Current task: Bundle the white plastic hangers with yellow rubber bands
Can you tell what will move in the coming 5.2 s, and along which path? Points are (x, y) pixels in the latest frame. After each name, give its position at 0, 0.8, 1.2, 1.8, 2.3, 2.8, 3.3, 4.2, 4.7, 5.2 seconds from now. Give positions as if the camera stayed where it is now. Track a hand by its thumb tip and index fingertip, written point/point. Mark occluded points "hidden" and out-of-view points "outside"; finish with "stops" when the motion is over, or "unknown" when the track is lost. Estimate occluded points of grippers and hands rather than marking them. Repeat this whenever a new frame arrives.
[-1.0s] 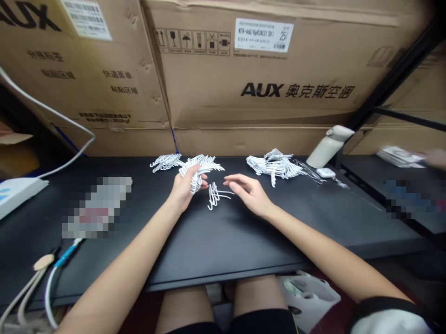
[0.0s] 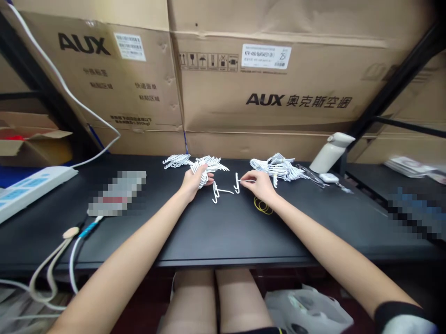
bundle of white plastic hangers: (202, 173) (203, 172) (213, 174) (221, 180) (216, 179) (217, 180) (217, 179) (203, 171) (208, 175) (211, 177)
white plastic hanger: (238, 183) (238, 179) (242, 164) hidden hidden hidden hidden hidden hidden hidden
white plastic hanger: (216, 192) (216, 192) (216, 192) (216, 192) (216, 192) (216, 192) (216, 192) (215, 192) (222, 188) (233, 170)
left hand: (207, 165)/(209, 169) (209, 164)/(211, 168) (224, 172)/(223, 172) (233, 181)/(231, 179) (228, 174)/(228, 175) (229, 174)/(229, 175) (229, 175)/(228, 175) (213, 162)/(211, 165) (219, 167)/(216, 169) (222, 170)/(218, 173)
right hand: (242, 181)/(241, 182) (243, 180)/(242, 184) (245, 169)/(242, 172) (232, 182)/(231, 185) (233, 178)/(232, 182) (234, 177)/(235, 183) (235, 176)/(236, 183) (230, 195)/(228, 195) (239, 190)/(232, 188) (240, 179)/(239, 182)

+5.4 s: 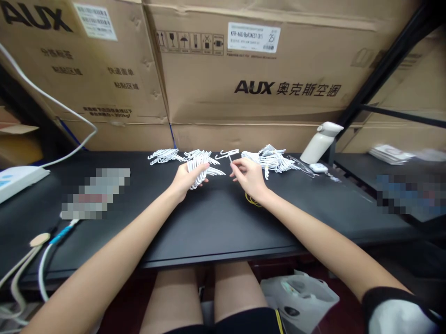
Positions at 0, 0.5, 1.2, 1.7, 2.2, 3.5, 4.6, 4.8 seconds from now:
white plastic hanger: (229, 154) (225, 157) (217, 165) hidden hidden hidden hidden hidden
right hand: (231, 166)/(230, 170) (231, 167)/(228, 172) (227, 174)/(223, 176) (227, 175)/(222, 178) (226, 176)/(222, 179) (224, 178)/(221, 182) (222, 172)/(219, 176) (223, 170)/(220, 175)

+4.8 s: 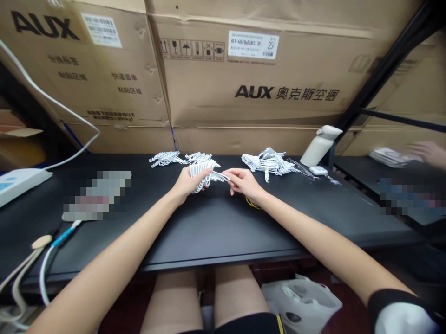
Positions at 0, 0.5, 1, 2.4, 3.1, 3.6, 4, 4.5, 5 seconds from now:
left hand: (214, 170)/(210, 176) (217, 172)/(214, 180) (218, 173)/(215, 181) (221, 177)/(217, 181) (220, 178)/(217, 181) (220, 179)/(218, 181) (220, 181)/(219, 179) (220, 177)/(219, 178) (217, 174)/(214, 173)
right hand: (224, 173)/(221, 178) (223, 178)/(224, 182) (223, 175)/(226, 182) (222, 180)/(226, 187) (221, 182)/(225, 188) (221, 183)/(225, 189) (221, 183)/(224, 189) (231, 169)/(231, 176) (249, 194)/(249, 193)

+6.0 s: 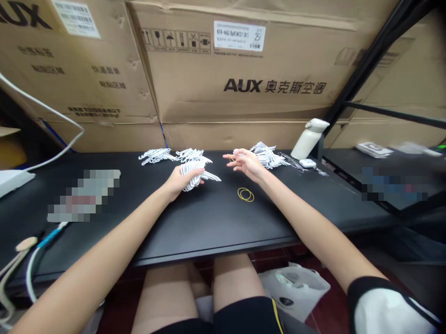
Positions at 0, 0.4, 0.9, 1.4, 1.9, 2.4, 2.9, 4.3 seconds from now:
yellow rubber band: (233, 160) (218, 168) (209, 174) (208, 173) (208, 172) (207, 171) (214, 163) hidden
left hand: (206, 169)/(205, 171) (203, 167)/(204, 166) (210, 173)/(212, 170) (210, 172)/(210, 173) (202, 163)/(204, 170) (202, 163)/(202, 166) (196, 161)/(195, 165) (203, 164)/(207, 169)
right hand: (232, 159)/(235, 156) (214, 175)/(224, 170) (208, 179)/(205, 174) (208, 177)/(205, 175) (201, 179)/(204, 182) (209, 173)/(208, 177) (220, 170)/(218, 175) (205, 177)/(210, 171)

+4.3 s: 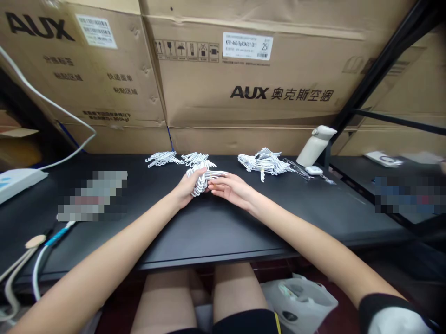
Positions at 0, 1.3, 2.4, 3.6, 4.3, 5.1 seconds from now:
bundle of white plastic hangers: (201, 179) (199, 179) (203, 183) (196, 178) (196, 177) (192, 176)
left hand: (208, 169)/(212, 173) (208, 167)/(208, 170) (216, 180)/(216, 174) (203, 167)/(203, 165) stops
right hand: (210, 181)/(215, 176) (213, 182)/(210, 181) (215, 186)/(216, 183) (206, 192)/(210, 186) (209, 188)/(206, 190) (214, 181)/(214, 180)

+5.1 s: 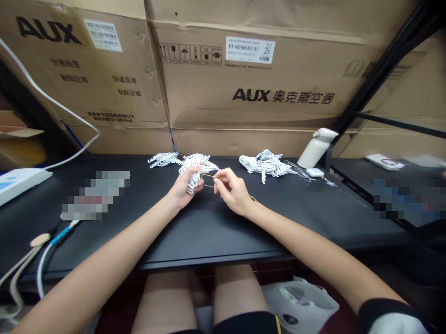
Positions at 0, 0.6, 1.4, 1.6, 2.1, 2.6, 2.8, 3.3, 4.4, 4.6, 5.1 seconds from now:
bundle of white plastic hangers: (194, 177) (210, 185) (210, 187) (211, 187) (212, 189) (211, 192) (208, 186) (212, 187) (222, 193) (224, 195) (226, 190)
yellow rubber band: (208, 180) (221, 179) (222, 184) (222, 185) (222, 189) (220, 194) (221, 180) (222, 182) hidden hidden hidden
left hand: (203, 169)/(203, 165) (218, 185)/(220, 180) (218, 190)/(223, 185) (219, 192)/(223, 187) (220, 195)/(224, 188) (213, 204)/(221, 198) (212, 191)/(218, 185) (220, 195)/(220, 187) (228, 207)/(229, 193) (228, 206)/(227, 199) (228, 204)/(229, 192)
right hand: (216, 182)/(216, 181) (225, 170)/(228, 173) (225, 167)/(229, 172) (226, 165)/(230, 173) (223, 173)/(233, 173) (229, 166)/(240, 175) (234, 159)/(234, 162) (224, 173)/(224, 167) (216, 194)/(215, 191) (219, 195)/(217, 194) (219, 184)/(221, 179)

